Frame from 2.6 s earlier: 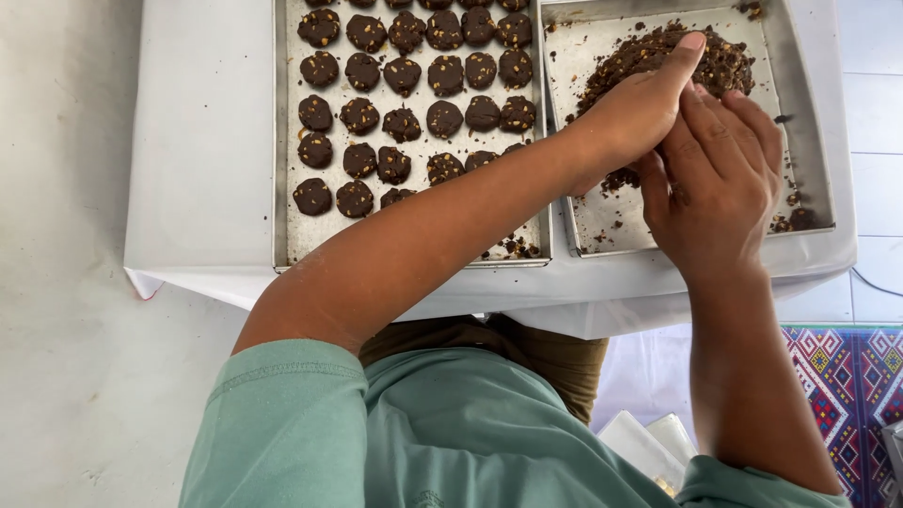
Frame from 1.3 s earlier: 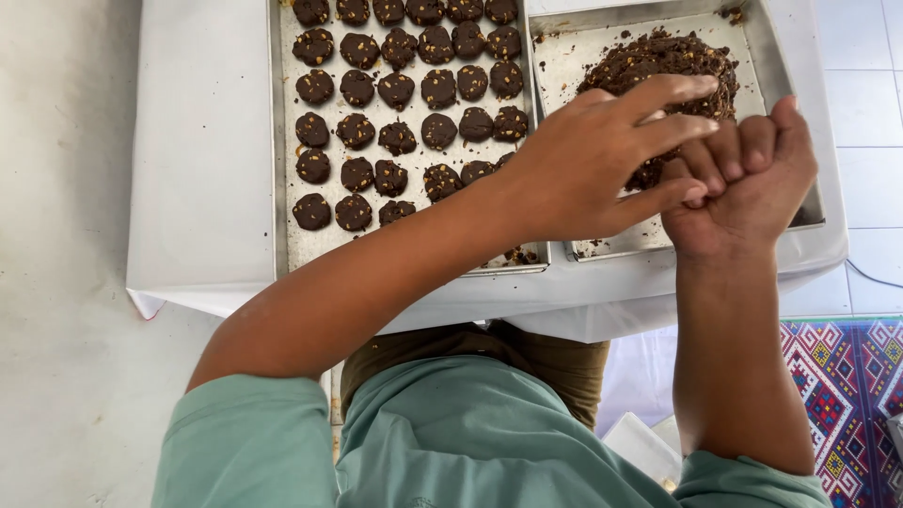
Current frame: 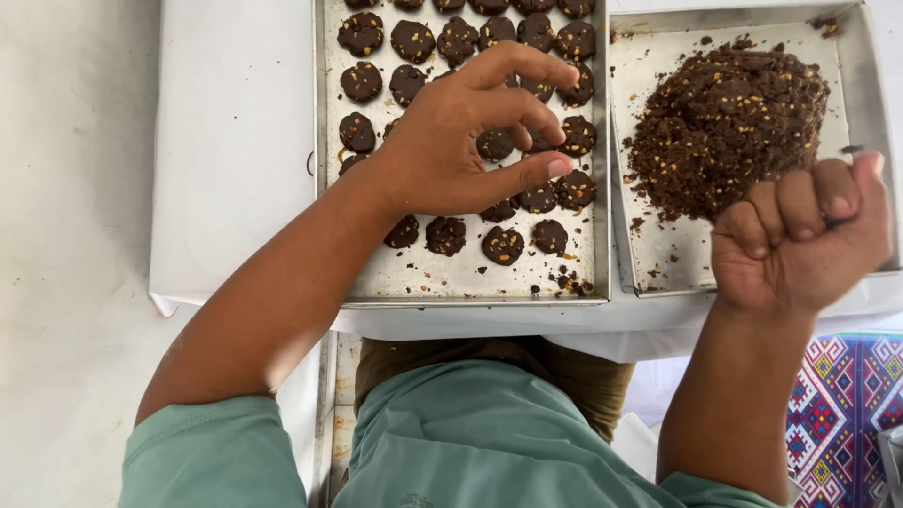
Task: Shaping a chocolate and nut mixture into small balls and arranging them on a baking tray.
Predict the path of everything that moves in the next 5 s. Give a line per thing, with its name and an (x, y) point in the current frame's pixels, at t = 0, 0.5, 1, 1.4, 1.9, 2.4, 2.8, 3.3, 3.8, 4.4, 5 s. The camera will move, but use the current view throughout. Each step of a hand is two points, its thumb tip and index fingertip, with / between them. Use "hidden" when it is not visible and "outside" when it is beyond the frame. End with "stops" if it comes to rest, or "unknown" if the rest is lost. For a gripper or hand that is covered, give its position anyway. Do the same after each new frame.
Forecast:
chocolate nut dough ball: hidden (820, 185) (767, 181) (754, 173) (557, 248) (552, 249) (549, 250) (548, 268) (557, 289) (569, 316) (555, 338)
left hand: (566, 165)/(554, 147) (570, 150)/(548, 152) (567, 126)/(546, 130) (633, 243)/(630, 207) (500, 155)/(607, 152) (495, 174)/(629, 117) (478, 180)/(604, 118) (464, 178)/(596, 119) (487, 184)/(622, 134) (512, 212)/(641, 202) (463, 219)/(602, 174)
right hand: (870, 158)/(840, 209) (858, 158)/(833, 140) (799, 176)/(780, 153) (776, 182)/(783, 126) (579, 284)/(593, 233) (575, 327)/(559, 263) (544, 346)/(544, 266) (590, 392)/(576, 259) (552, 357)/(547, 274) (564, 346)/(557, 270) (566, 350)/(578, 337)

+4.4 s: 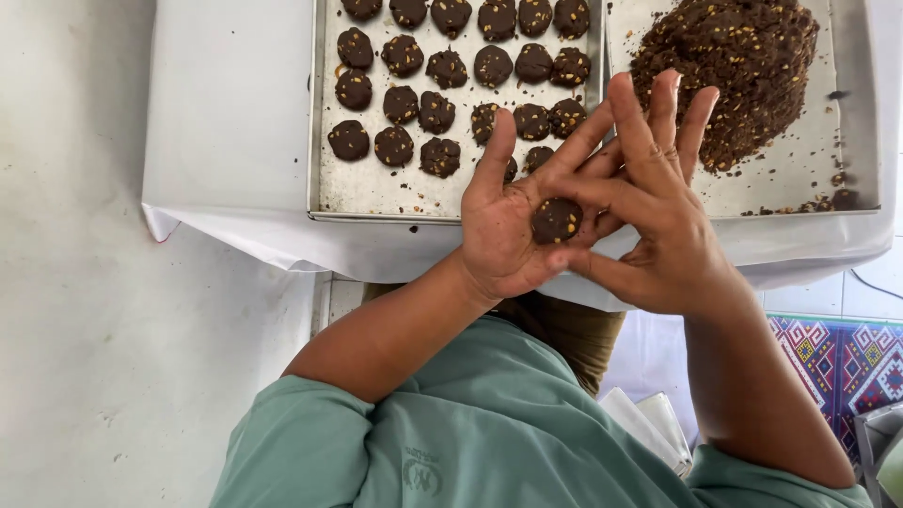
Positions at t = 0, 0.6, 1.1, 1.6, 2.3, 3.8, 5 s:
chocolate nut dough ball: (556, 220) (542, 242) (596, 240) (571, 200) (562, 159) (610, 150) (597, 141)
left hand: (503, 111)/(628, 102) (455, 125)/(591, 75) (600, 266)/(595, 216) (566, 219)/(561, 170) (562, 174)/(574, 122) (599, 162)/(604, 130) (569, 143)/(581, 102)
right hand: (550, 250)/(545, 173) (552, 250)/(563, 233) (599, 237)/(608, 262) (594, 207)/(592, 187) (571, 156)/(581, 125) (619, 159)/(631, 146) (600, 164)/(634, 132)

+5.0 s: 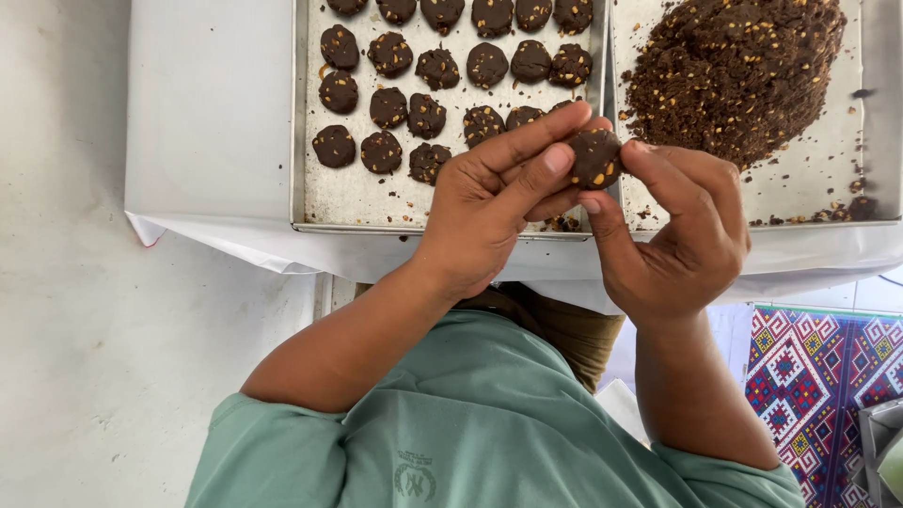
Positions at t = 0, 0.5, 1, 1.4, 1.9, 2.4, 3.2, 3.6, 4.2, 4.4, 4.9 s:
chocolate nut dough ball: (594, 158) (604, 161) (615, 181) (614, 205) (618, 202) (533, 216) (488, 180) (489, 190) (491, 203) (440, 216) (410, 189)
left hand: (563, 161)/(579, 113) (574, 176)/(579, 126) (591, 193)/(604, 136) (607, 230)/(626, 197) (611, 229)/(624, 198) (453, 90)/(596, 68) (384, 96)/(505, 29) (406, 95)/(543, 30) (362, 146)/(494, 30) (333, 189)/(455, 52) (120, 252)/(197, 70)
right hand: (597, 183)/(634, 152) (591, 183)/(638, 165) (589, 209)/(626, 145) (597, 228)/(608, 179) (591, 212)/(620, 175) (524, 261)/(528, 181) (509, 283)/(539, 179) (514, 268)/(497, 193) (505, 240)/(524, 151) (495, 221)/(501, 191) (452, 185)/(465, 162)

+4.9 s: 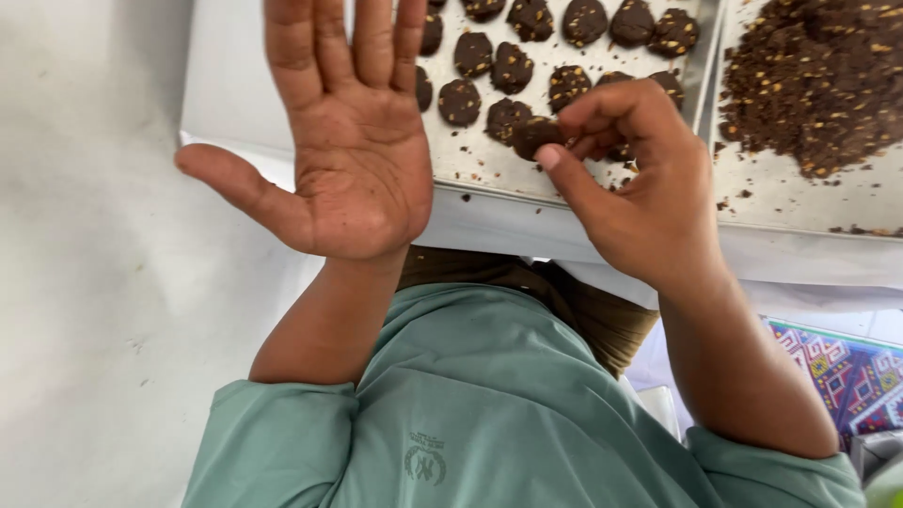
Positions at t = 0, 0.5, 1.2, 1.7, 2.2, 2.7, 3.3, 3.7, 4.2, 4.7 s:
chocolate nut dough ball: (536, 138) (398, 141) (431, 116) stops
left hand: (186, 175)/outside (137, 200)/(228, 12) (504, 112)/(502, 83) (591, 115)/(582, 88) (578, 106)/(575, 92) (569, 106)/(564, 94) (565, 110)/(558, 104) (567, 115)/(562, 106) (566, 119)/(557, 109) (574, 124)/(565, 115)
right hand: (549, 147)/(572, 123) (417, 137)/(419, 130) (853, 6)/(855, 18) outside outside outside outside outside outside unknown

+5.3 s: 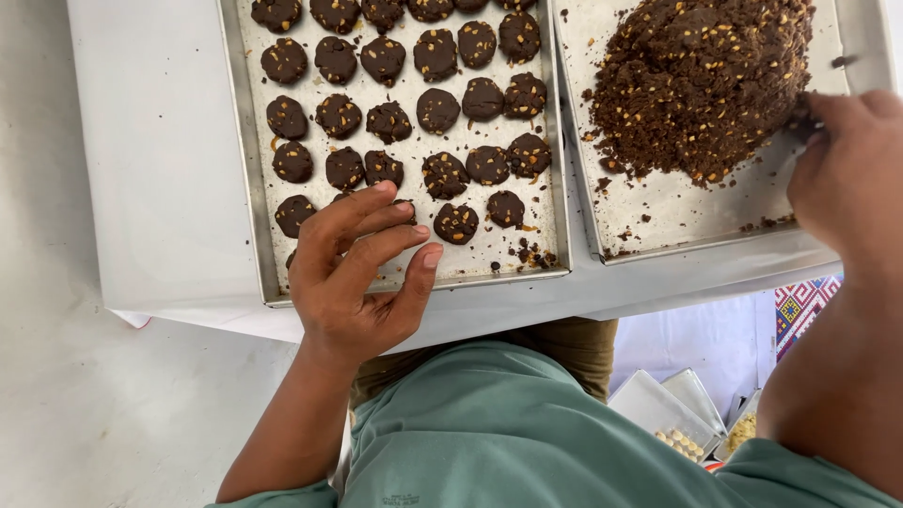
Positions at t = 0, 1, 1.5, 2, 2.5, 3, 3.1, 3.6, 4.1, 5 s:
small clump of chocolate nut mixture: (804, 124) (799, 140) (789, 143) (795, 159) (796, 153) (823, 143) (832, 140) (793, 150) (804, 156) (808, 151)
left hand: (427, 242)/(421, 232) (419, 252)/(399, 227) (412, 248)/(387, 225) (416, 244)/(390, 219) (415, 247)/(393, 225) (414, 253)/(397, 236) (416, 254)/(399, 237) (414, 254)/(401, 237) (414, 246)/(400, 230) (423, 244)/(409, 229)
right hand: (826, 128)/(802, 104) (830, 74)/(817, 56) (806, 115)/(810, 123) (781, 118)/(807, 101) (819, 109)/(806, 103) (801, 128)/(803, 116) (806, 129)/(806, 106) (822, 134)/(805, 119) (767, 150)/(794, 124) (780, 135)/(826, 68)

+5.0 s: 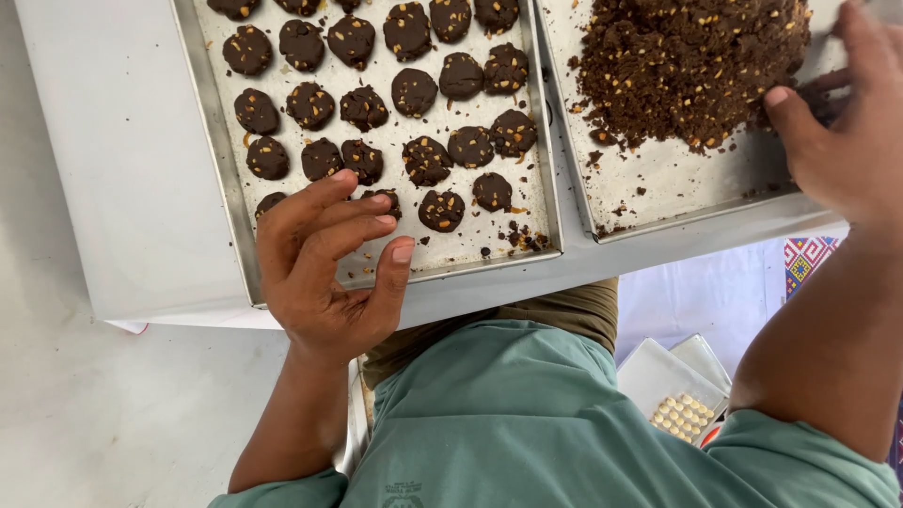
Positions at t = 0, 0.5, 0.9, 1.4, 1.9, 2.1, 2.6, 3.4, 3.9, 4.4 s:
small clump of chocolate nut mixture: (810, 107) (792, 118) (788, 132) (764, 137) (776, 134) (771, 131) (763, 130) (819, 107) (819, 103) (794, 115)
right hand: (780, 91)/(829, 14) (782, 102)/(787, 77) (772, 140)/(800, 89) (767, 128)/(754, 115) (801, 115)/(790, 103) (791, 151)/(781, 98) (763, 141)/(767, 107) (815, 100)/(829, 70) (809, 88)/(812, 78) (779, 100)/(783, 92)

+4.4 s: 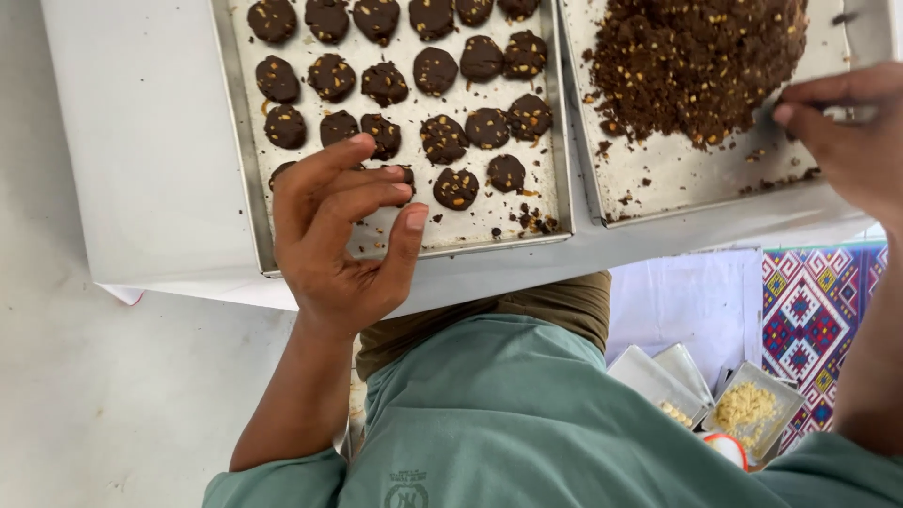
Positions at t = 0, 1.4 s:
small clump of chocolate nut mixture: (793, 116) (791, 146)
right hand: (779, 101)/(783, 93) (789, 130)/(794, 123)

